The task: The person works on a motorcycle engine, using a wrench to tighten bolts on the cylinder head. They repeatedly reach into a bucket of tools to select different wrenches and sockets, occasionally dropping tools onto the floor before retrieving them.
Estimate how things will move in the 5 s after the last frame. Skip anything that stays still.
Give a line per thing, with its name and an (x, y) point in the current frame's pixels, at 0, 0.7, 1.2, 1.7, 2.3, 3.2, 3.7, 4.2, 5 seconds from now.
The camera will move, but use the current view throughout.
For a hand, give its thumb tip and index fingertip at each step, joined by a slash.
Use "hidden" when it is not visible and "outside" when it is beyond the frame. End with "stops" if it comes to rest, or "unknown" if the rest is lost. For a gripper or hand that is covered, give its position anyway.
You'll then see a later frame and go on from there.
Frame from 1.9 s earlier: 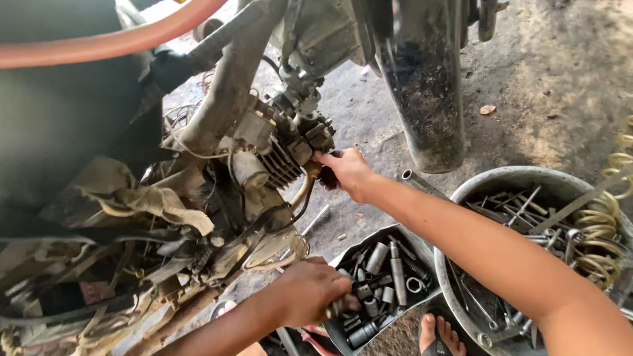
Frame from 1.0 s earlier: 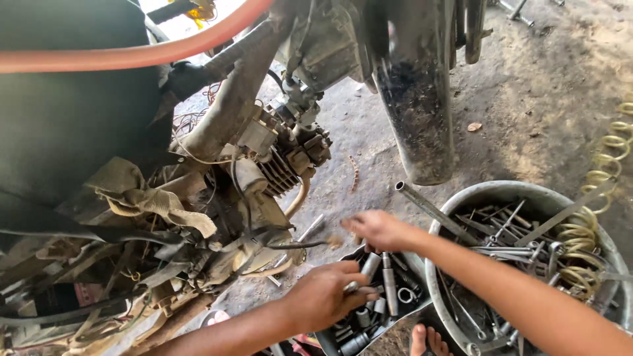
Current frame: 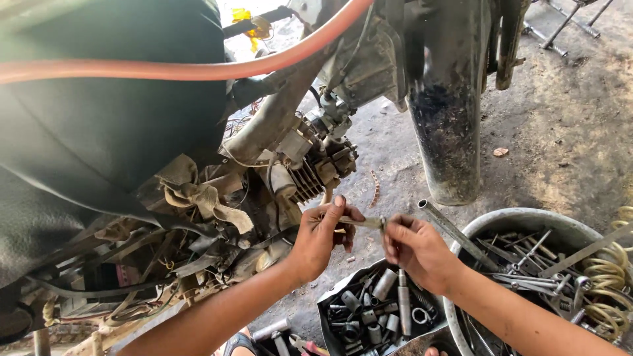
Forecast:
metal ratchet wrench: (360, 222) (367, 168) (325, 179) (331, 162) (312, 177) (345, 148) (318, 174) (345, 141) (348, 142)
left hand: (339, 199)/(359, 222) (353, 248)/(351, 230) (341, 248)/(330, 239) (340, 252)/(322, 248) stops
right hand: (388, 230)/(389, 234) (357, 164)/(355, 171) (319, 157)/(316, 162) (321, 151)/(325, 162) (313, 155)/(307, 164) (328, 147)/(332, 156) (321, 149)/(312, 160) (323, 148)/(325, 154) (325, 149)/(330, 158)

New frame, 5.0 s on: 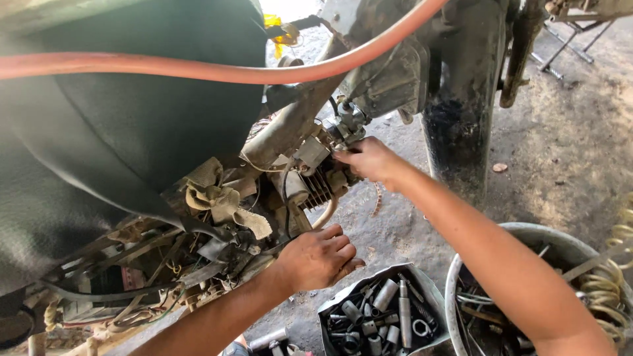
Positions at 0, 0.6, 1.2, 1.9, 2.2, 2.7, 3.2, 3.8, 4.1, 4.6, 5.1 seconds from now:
metal ratchet wrench: (362, 151) (356, 156) (361, 155) (362, 157) (338, 179) (348, 181) (331, 187) (335, 184) (364, 152) (333, 183) (328, 182)
right hand: (339, 158)/(343, 167) (335, 161)/(343, 171) (334, 154)/(336, 166) (338, 156)/(340, 169) (331, 159)/(325, 171) (332, 159)/(337, 174) (335, 157)/(322, 173) (333, 162)/(326, 171) (347, 156)/(349, 167) (338, 158)/(336, 168) (335, 160)/(328, 169)

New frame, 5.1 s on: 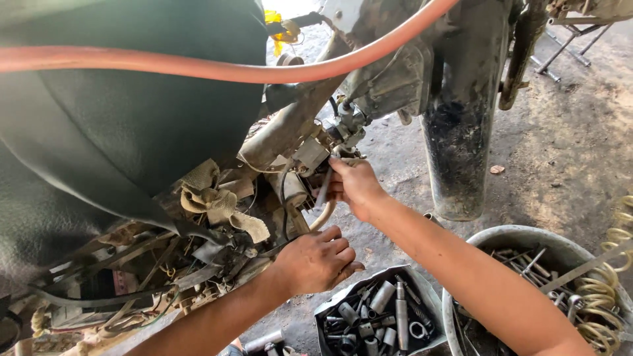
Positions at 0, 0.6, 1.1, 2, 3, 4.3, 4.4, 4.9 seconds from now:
metal ratchet wrench: (326, 182) (358, 160) (345, 160) (366, 160) (348, 189) (352, 189) (368, 167) (368, 163)
left hand: (360, 268)/(342, 262) (360, 269)/(341, 263) (359, 269)/(340, 264) (357, 269)/(340, 263) (328, 194)/(327, 155) (338, 199)/(339, 158) (340, 199)/(339, 159) (349, 202)/(340, 160)
right hand: (334, 160)/(327, 169) (343, 158)/(349, 172) (327, 163)/(341, 161) (354, 157)/(351, 180) (343, 198)/(343, 178) (344, 206)/(352, 190) (386, 164)/(370, 163) (394, 156)/(383, 161)

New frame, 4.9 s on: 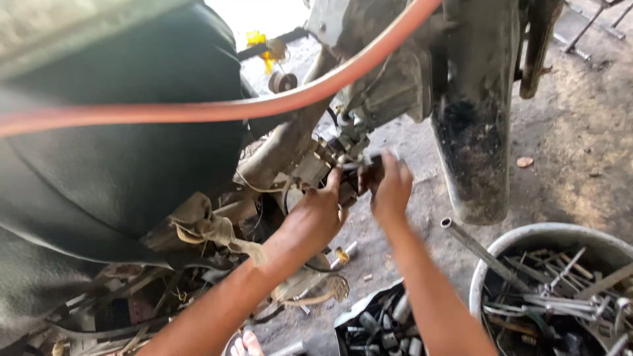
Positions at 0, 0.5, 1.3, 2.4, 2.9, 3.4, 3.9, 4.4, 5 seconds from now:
metal ratchet wrench: (364, 163) (369, 156) (364, 161) (345, 190) (337, 196) (338, 194) (340, 190) (353, 165) (340, 170)
left hand: (342, 207)/(331, 164) (338, 208)/(326, 162) (340, 204)/(327, 160) (337, 203)/(325, 160) (332, 206)/(327, 162) (335, 209)/(325, 164) (334, 208)/(323, 162) (360, 268)/(345, 262) (364, 289)/(364, 277)
right hand: (390, 154)/(380, 159) (387, 156)/(374, 158) (381, 158)/(368, 159) (360, 186)/(356, 177) (333, 206)/(336, 192) (339, 201)/(335, 195) (330, 208)/(335, 195) (353, 158)/(352, 170) (328, 165)/(336, 161)

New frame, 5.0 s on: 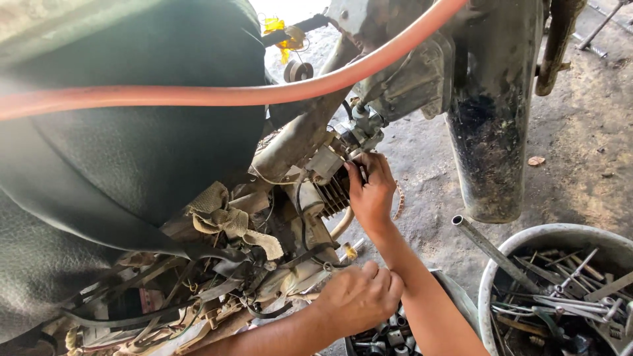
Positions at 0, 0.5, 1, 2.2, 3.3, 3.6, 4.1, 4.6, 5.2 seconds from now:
metal ratchet wrench: (361, 168) (366, 165) (373, 162) (371, 196) (372, 203) (381, 207) (376, 205) (366, 194) (374, 148)
left hand: (381, 292)/(382, 280) (381, 290)/(377, 289) (395, 288)/(390, 277) (343, 200)/(351, 160) (327, 209)/(342, 160) (330, 208)/(344, 159) (296, 160)/(315, 120) (324, 173)/(345, 136) (321, 196)/(339, 152)
right hand: (349, 163)/(357, 159) (349, 163)/(358, 159) (361, 165)/(363, 164) (380, 200)/(374, 187) (365, 211)/(371, 202) (383, 200)/(391, 192) (373, 213)/(375, 212) (391, 184)/(376, 170) (391, 142)/(376, 158)

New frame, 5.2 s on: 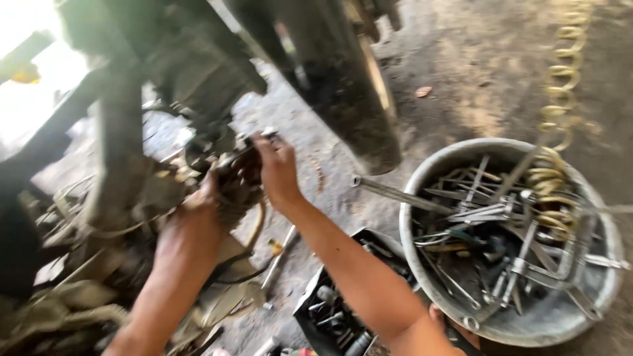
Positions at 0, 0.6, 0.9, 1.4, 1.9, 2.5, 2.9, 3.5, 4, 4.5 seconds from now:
metal ratchet wrench: (245, 149) (234, 183) (241, 156) (246, 159) (239, 175) (251, 161) (218, 174) stops
left hand: (206, 223)/(204, 171) (200, 217)/(197, 172) (202, 219)/(199, 173) (201, 217)/(197, 172) (200, 219)/(195, 175) (217, 258)/(230, 225) (241, 270)/(243, 246) (242, 270)/(241, 250) (240, 270)/(240, 252) (240, 264)/(241, 244)
right hand: (258, 137)/(254, 157) (245, 180)/(237, 175) (250, 148)/(240, 154) (256, 165)/(251, 158) (246, 171)/(240, 171) (258, 148)/(249, 160) (196, 183)/(207, 173) (203, 182)/(210, 170) (201, 183)/(208, 167) (206, 176)/(210, 171)

